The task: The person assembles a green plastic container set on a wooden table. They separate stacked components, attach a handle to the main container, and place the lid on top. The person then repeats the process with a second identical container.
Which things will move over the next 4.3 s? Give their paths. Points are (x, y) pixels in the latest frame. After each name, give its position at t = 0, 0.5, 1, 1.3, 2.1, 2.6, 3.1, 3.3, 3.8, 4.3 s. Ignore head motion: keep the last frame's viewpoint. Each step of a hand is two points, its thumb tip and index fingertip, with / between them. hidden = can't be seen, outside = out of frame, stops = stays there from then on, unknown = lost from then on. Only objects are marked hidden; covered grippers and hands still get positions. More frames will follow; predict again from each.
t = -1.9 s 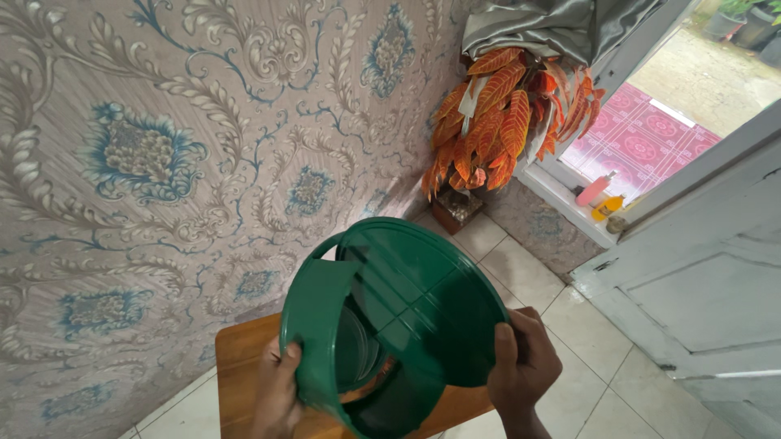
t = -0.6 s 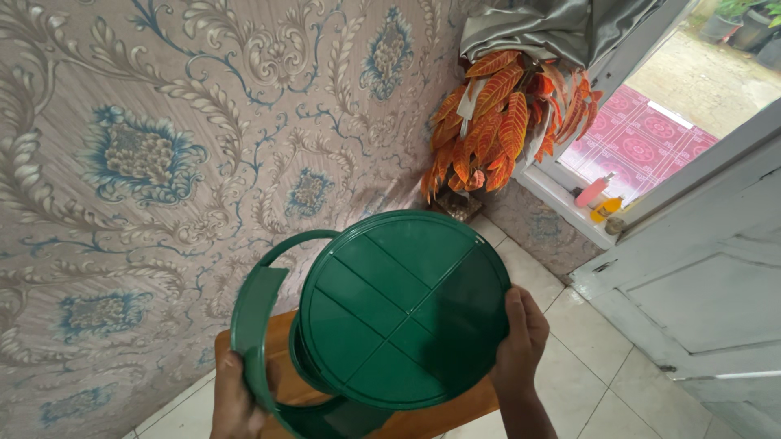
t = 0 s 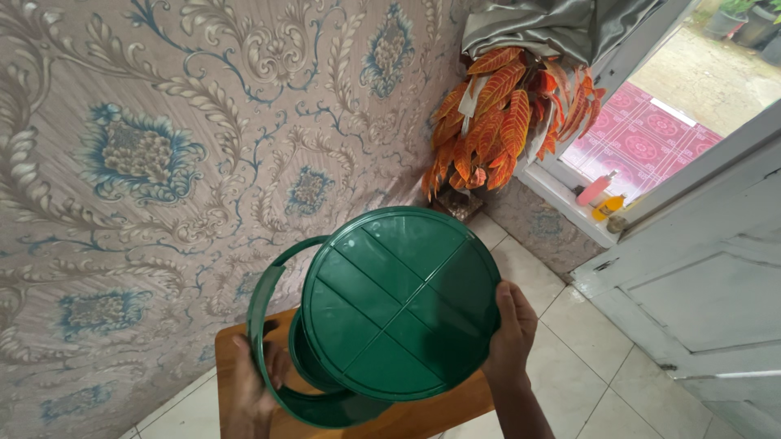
round green ribbed plastic disc: (402, 302) (410, 291) (427, 278) (434, 277) (454, 281) (457, 281) (479, 263) (488, 286) (446, 350) (456, 273)
thin green plastic ring: (315, 327) (320, 329) (332, 331) (338, 332) (346, 330) (346, 324) (319, 319) (321, 322) (343, 316) (349, 298)
curved green plastic wall panel: (305, 384) (312, 388) (325, 391) (332, 393) (332, 370) (337, 352) (334, 337) (337, 342) (347, 343) (353, 329)
left hand: (234, 335)/(279, 326) (237, 337)/(281, 323) (248, 340)/(291, 328) (255, 343)/(297, 329) (282, 339)/(309, 328) (300, 332)/(311, 324) (307, 335)/(311, 333) (309, 338)/(314, 337) (310, 329)/(318, 324) (306, 302)/(323, 298)
right hand: (507, 288)/(488, 286) (509, 278)/(491, 274) (519, 271)/(503, 265) (527, 271)/(509, 265) (545, 278)/(529, 274) (540, 278)/(526, 275) (528, 292)/(523, 285) (516, 312)/(517, 307) (475, 367)/(480, 362) (492, 305)/(493, 298)

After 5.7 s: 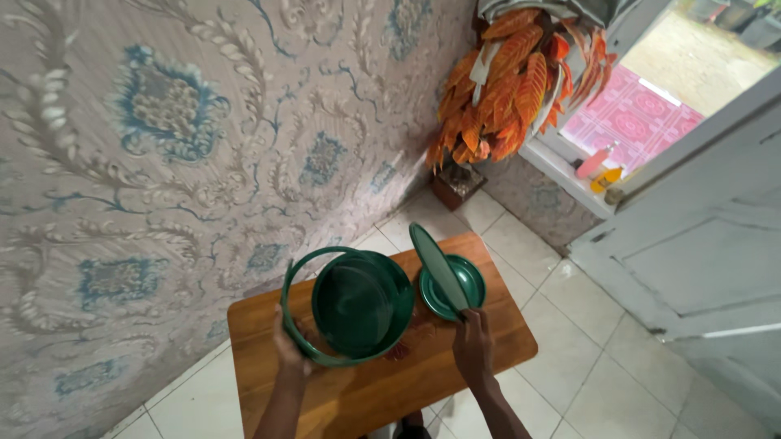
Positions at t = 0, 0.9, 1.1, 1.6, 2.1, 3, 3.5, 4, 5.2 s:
round green ribbed plastic disc: (438, 270) (454, 369) (454, 369) (442, 368) (426, 356) stops
thin green plastic ring: (342, 305) (370, 313) (377, 314) (386, 316) (397, 308) (420, 280) (376, 269) (366, 260) (387, 247)
curved green plastic wall panel: (348, 335) (367, 354) (376, 356) (408, 353) (431, 342) (448, 298) (427, 306) (400, 306) (396, 296)
left hand: (276, 306)/(291, 325) (306, 324)/(328, 338) (315, 323)/(335, 338) (327, 315)/(346, 336) (341, 307)/(359, 327) (407, 310)/(419, 323) (383, 252)/(398, 266) (364, 248)/(399, 259) (394, 256)/(407, 258)
right hand: (460, 321)/(463, 313) (467, 403)/(463, 389) (460, 407)/(456, 391) (430, 418)/(429, 394) (428, 384)/(428, 375) (462, 283)/(462, 285) (441, 283)/(443, 260) (399, 286)/(405, 272) (394, 294)/(402, 273)

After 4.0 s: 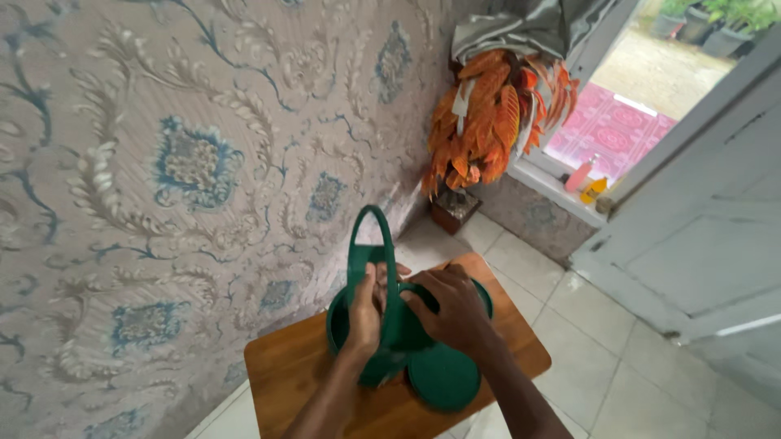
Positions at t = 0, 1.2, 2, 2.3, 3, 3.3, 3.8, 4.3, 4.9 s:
thin green plastic ring: (372, 277) (390, 264) (398, 268) (400, 272) (371, 274) (393, 269) (380, 258) (369, 262) (366, 260)
curved green plastic wall panel: (408, 317) (403, 309) (416, 313) (418, 316) (401, 314) (419, 306) (412, 276) (400, 268) (396, 268)
left hand: (369, 266)/(402, 274) (398, 271)/(410, 273) (394, 269)/(406, 279) (395, 265)/(400, 283) (362, 249)/(373, 263) (396, 277)/(400, 286) (371, 263)/(382, 279) (365, 258)/(379, 264) (362, 270)/(373, 284)
right hand: (404, 297)/(409, 284) (401, 306)/(407, 286) (391, 309)/(393, 290) (392, 303)/(394, 279) (391, 300)/(406, 290) (415, 264)/(426, 260) (455, 260)/(463, 228) (397, 310)/(404, 319) (385, 291)/(389, 295)

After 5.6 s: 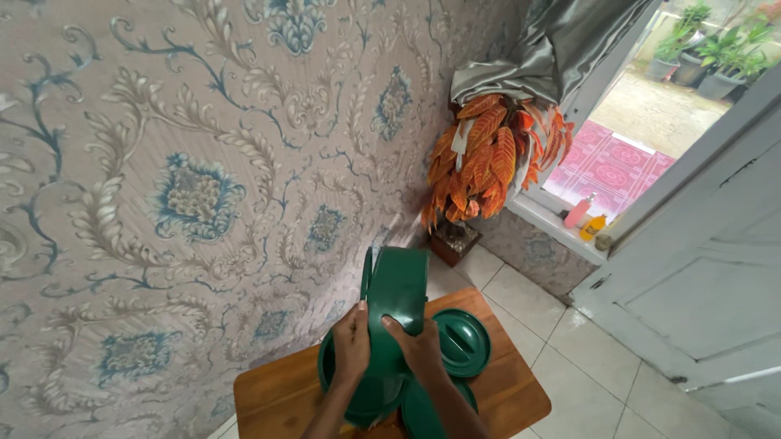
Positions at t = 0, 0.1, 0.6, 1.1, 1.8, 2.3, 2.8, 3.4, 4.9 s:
thin green plastic ring: (365, 296) (365, 291) (362, 294) (367, 299) (369, 307) (362, 316) (368, 316) (342, 338) (380, 371)
curved green plastic wall panel: (395, 305) (397, 300) (397, 302) (400, 309) (397, 318) (393, 330) (399, 334) (444, 337) (426, 344)
left hand: (363, 304)/(373, 321) (362, 302)/(374, 316) (364, 298)/(367, 325) (368, 302)/(370, 327) (364, 312)/(372, 333) (354, 318)/(355, 345) (356, 319)/(359, 346) (316, 328)/(319, 358) (369, 351)/(374, 343)
right hand: (385, 320)/(389, 324) (387, 319)/(390, 325) (388, 316)/(391, 325) (389, 320)/(392, 327) (387, 329)/(390, 333) (382, 340)/(385, 342) (389, 345)/(391, 349) (446, 339)/(446, 332) (401, 422)/(406, 390)

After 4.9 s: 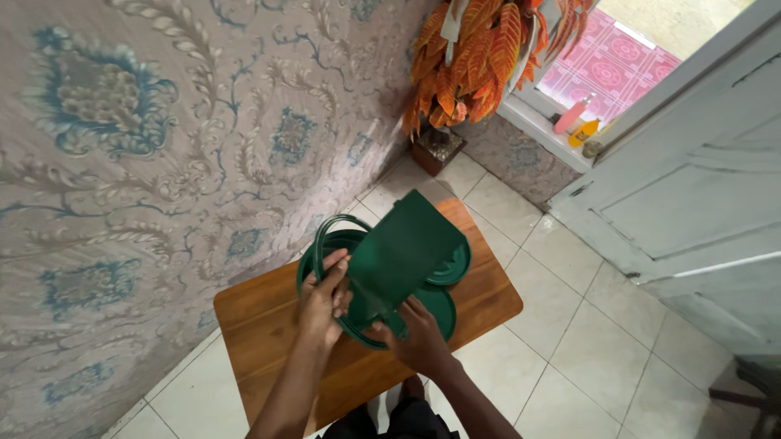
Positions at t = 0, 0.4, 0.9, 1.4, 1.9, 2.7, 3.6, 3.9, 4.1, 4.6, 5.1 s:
thin green plastic ring: (354, 280) (388, 272) (398, 319) (435, 335) (433, 329) (428, 330) (427, 317) stops
curved green plastic wall panel: (403, 256) (469, 242) (459, 318) (466, 296) (464, 291) (456, 287) (459, 277) stops
left hand: (342, 262)/(348, 253) (353, 248)/(379, 251) (363, 313)/(381, 333) (402, 327)/(415, 344) (393, 330)/(414, 347) (410, 350)/(386, 341) (394, 387)/(389, 393) (329, 333)/(303, 329) (331, 311)/(301, 293) (336, 318)/(309, 293) (338, 319)/(309, 290)
right hand: (376, 329)/(381, 299) (446, 305)/(449, 297) (468, 332)/(466, 318) (474, 312)/(471, 301) (463, 306)/(462, 295) (456, 301)/(448, 287) (444, 298)/(452, 303) (420, 286)/(425, 280) (391, 280)/(393, 270) (371, 282)/(376, 265) (371, 281)/(377, 276)

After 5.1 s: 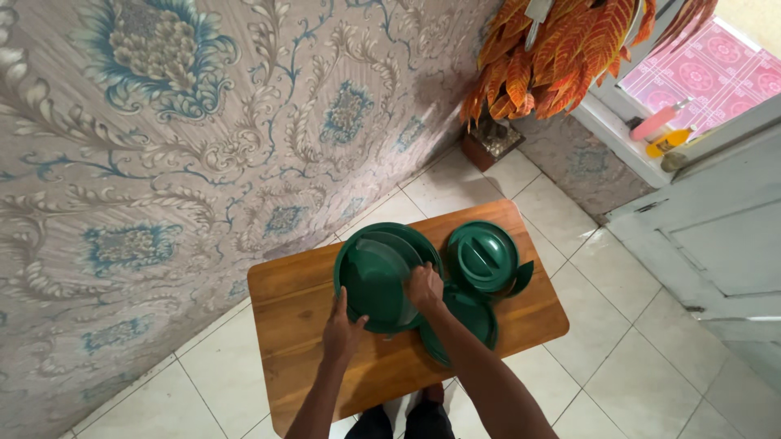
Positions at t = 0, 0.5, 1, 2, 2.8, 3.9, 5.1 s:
curved clear plastic panel: (398, 271) (399, 268) (400, 272) (405, 263) (402, 294) (499, 308) (487, 332)
curved clear plastic panel: (394, 272) (395, 269) (397, 273) (402, 265) (396, 295) (373, 310) (448, 326)
left hand: (367, 316)/(341, 282) (365, 315)/(339, 282) (364, 317)/(339, 281) (362, 317)/(342, 282) (368, 278)/(382, 270) (353, 289)/(361, 289) (428, 316)/(429, 306)
right hand: (406, 281)/(413, 276) (415, 276)/(416, 282) (416, 286)/(422, 263) (423, 256)/(425, 234) (412, 285)/(412, 274) (514, 314)/(513, 307) (468, 313)/(473, 307)

